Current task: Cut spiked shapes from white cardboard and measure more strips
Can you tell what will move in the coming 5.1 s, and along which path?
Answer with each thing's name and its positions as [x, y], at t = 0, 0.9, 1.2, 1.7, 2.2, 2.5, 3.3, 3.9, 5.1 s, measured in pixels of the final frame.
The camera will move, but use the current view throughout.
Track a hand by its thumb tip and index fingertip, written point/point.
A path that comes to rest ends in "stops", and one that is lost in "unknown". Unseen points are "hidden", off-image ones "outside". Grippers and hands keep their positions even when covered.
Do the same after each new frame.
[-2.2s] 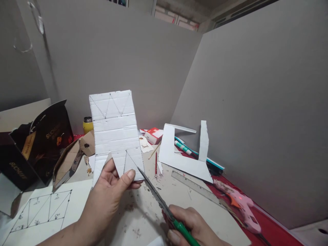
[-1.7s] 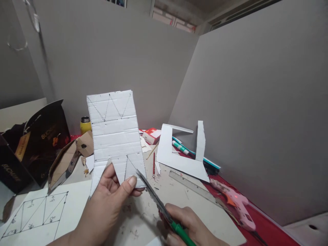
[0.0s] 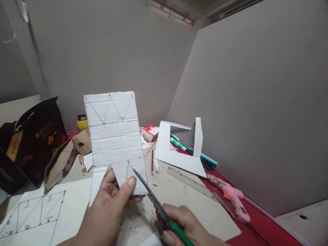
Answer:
white cardboard sheet with zigzag markings: [115, 141] [117, 145] [116, 145] [119, 147] [122, 145] [123, 143] [111, 144] [117, 148] [119, 147]
triangular white cardboard offcut: hidden hidden hidden hidden hidden hidden hidden [148, 191] [145, 196]
left hand: [136, 174]/[133, 168] [135, 174]/[126, 166] [135, 175]/[127, 167] [136, 179]/[125, 170] [137, 175]/[132, 166] [134, 176]/[130, 167] [132, 163]/[127, 147] [136, 166]/[135, 160] [129, 171]/[132, 157]
right hand: [164, 236]/[161, 235] [162, 239]/[160, 234] [163, 238]/[161, 237] outside/[159, 234] [164, 241]/[160, 240] outside/[160, 241] [168, 232]/[167, 236] [172, 229]/[164, 235] [177, 235]/[171, 243]

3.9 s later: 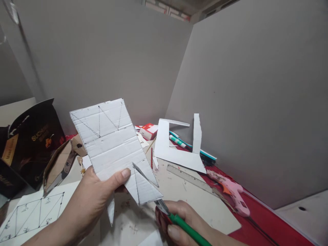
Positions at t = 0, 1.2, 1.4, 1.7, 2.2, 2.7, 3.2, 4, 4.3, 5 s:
white cardboard sheet with zigzag markings: [113, 148] [115, 147] [117, 148] [118, 149] [119, 151] [117, 146] [112, 144] [116, 152] [125, 159] [124, 159]
scissors with green and orange handles: [166, 212] [168, 215] [167, 217] [168, 221] [167, 220] [167, 219] [170, 216] [171, 181] stops
triangular white cardboard offcut: [146, 190] [143, 195] [138, 200] [136, 206] [132, 208] [129, 198] [123, 192] [144, 188] [149, 201] [151, 211]
left hand: [132, 166]/[133, 160] [126, 171]/[129, 157] [126, 174]/[129, 154] [124, 179]/[128, 154] [120, 180]/[125, 152] [119, 171]/[123, 156] [116, 167]/[117, 153] [136, 171]/[132, 160] [145, 183]/[143, 178] [139, 179]/[131, 174]
right hand: [170, 228]/[163, 233] [174, 233]/[170, 241] [175, 237]/outside [176, 245]/outside outside [178, 241]/[166, 243] [180, 234]/[178, 245] [166, 203]/[157, 192] [163, 206]/[173, 215] [160, 202]/[166, 214]

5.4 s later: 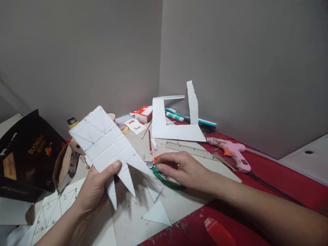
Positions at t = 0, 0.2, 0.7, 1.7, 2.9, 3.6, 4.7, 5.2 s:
white cardboard sheet with zigzag markings: [106, 148] [118, 152] [125, 176] [111, 145] [90, 129] [73, 127] [85, 134] [86, 135]
scissors with green and orange handles: [156, 167] [156, 167] [156, 167] [157, 168] [177, 160] [147, 182] stops
left hand: [122, 162]/[119, 156] [135, 172]/[134, 172] [110, 151]/[113, 144] [126, 160]/[135, 166] [100, 148]/[102, 152] [92, 152]/[93, 155] [107, 154]/[107, 159] [108, 154]/[107, 154]
right hand: [157, 169]/[159, 175] [154, 178]/[154, 183] [152, 193]/[157, 195] [160, 188]/[156, 178] [177, 172]/[174, 166] [147, 204]/[148, 194] [149, 200]/[151, 195] [146, 199]/[151, 195]

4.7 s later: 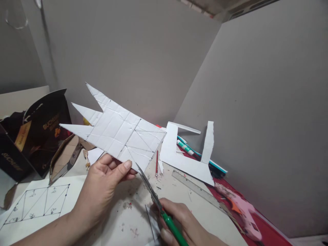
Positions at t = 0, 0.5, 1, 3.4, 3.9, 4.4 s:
white cardboard sheet with zigzag markings: [117, 131] [117, 132] [117, 133] [119, 136] [120, 139] [118, 135]
scissors with green and orange handles: [160, 207] [159, 207] [162, 208] hidden [161, 210] [163, 213]
right hand: [159, 231]/[157, 223] [156, 228]/[157, 224] [160, 232]/[165, 229] unknown

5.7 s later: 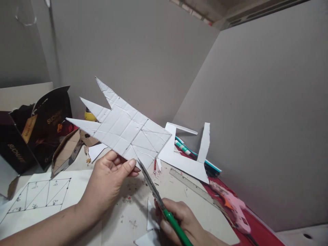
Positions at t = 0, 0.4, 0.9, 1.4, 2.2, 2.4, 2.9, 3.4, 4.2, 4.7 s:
white cardboard sheet with zigzag markings: [123, 130] [124, 130] [120, 129] [120, 135] [124, 135] [127, 141] [127, 139] [133, 143] [132, 142] [109, 119]
left hand: [138, 158]/[134, 161] [139, 158]/[134, 163] [136, 152]/[133, 161] [139, 158]/[137, 170] [140, 159]/[140, 172] [143, 163]/[143, 177] [142, 160]/[141, 177] [143, 161]/[140, 182] [141, 159]/[143, 177] [115, 132]/[114, 142]
right hand: [162, 220]/[167, 225] [160, 220]/[166, 225] [157, 222]/[164, 225] [158, 222]/[161, 221] [160, 220]/[163, 222] [159, 218]/[161, 220] [160, 216]/[168, 221] [162, 220]/[158, 219] [162, 218]/[170, 222] [168, 225]/[162, 209]

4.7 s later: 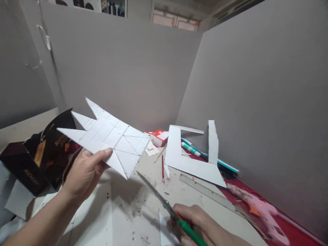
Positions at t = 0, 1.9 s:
white cardboard sheet with zigzag markings: [107, 137] [123, 135]
left hand: [113, 148]/[113, 158] [138, 169]/[136, 171]
right hand: [181, 241]/[173, 223] [172, 242]/[174, 235]

